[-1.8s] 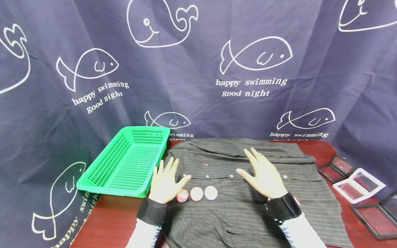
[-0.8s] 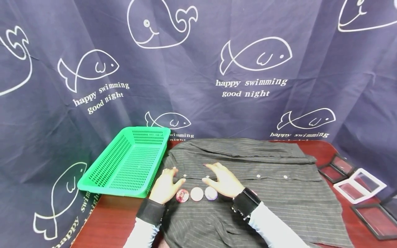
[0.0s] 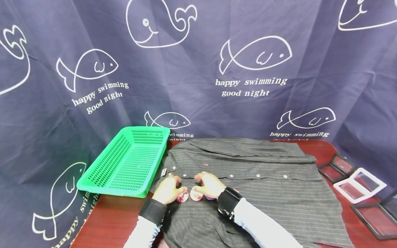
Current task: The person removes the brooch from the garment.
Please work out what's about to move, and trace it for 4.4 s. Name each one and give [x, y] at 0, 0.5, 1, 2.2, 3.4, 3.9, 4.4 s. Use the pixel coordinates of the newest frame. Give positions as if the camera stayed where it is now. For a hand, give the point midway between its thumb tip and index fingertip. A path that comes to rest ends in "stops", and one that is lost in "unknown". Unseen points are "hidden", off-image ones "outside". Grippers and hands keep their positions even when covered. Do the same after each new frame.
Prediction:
left hand: [186, 188] [187, 192] [185, 193] [186, 191] [185, 187] [187, 193] [187, 198]
right hand: [198, 185] [198, 190] [198, 192] [192, 194] [190, 192] [189, 195] [191, 197]

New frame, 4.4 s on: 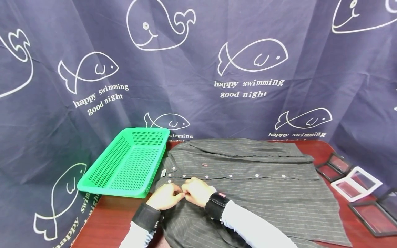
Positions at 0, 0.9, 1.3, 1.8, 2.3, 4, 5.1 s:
right hand: [191, 197] [190, 204] [190, 206] [190, 205] [189, 205] [191, 208] [193, 208]

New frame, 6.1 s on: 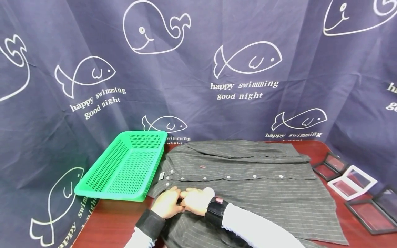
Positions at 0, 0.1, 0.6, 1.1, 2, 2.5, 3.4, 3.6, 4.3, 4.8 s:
left hand: [185, 206] [186, 206] [186, 206] [186, 205] [185, 205] [185, 206] [181, 202] [180, 201] stops
right hand: [189, 208] [188, 210] [188, 210] [188, 209] [202, 199] unknown

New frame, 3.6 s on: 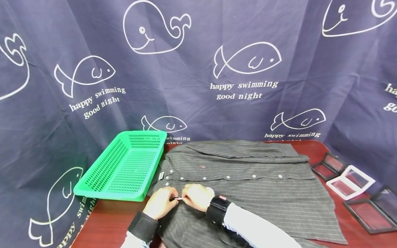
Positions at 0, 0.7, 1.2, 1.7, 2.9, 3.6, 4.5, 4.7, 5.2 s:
round red and white pin badge: [179, 198] [180, 197] [180, 197] [181, 198] [181, 200] [181, 201] [196, 190] [202, 186] [217, 173]
right hand: [188, 200] [187, 197] [188, 197] [189, 197] [190, 199] [190, 200] [205, 190] [211, 186] [227, 174]

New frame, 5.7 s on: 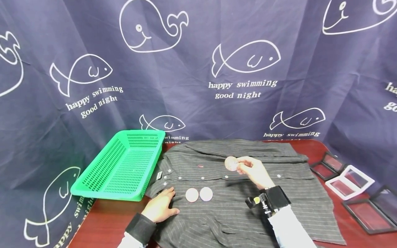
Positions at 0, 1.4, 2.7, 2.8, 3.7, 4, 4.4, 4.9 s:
round red and white pin badge: [231, 163] [232, 165] [225, 167] [224, 168] [218, 172] stops
right hand: [240, 165] [240, 168] [234, 170] [233, 170] [228, 175] [226, 177] [226, 176] [232, 169]

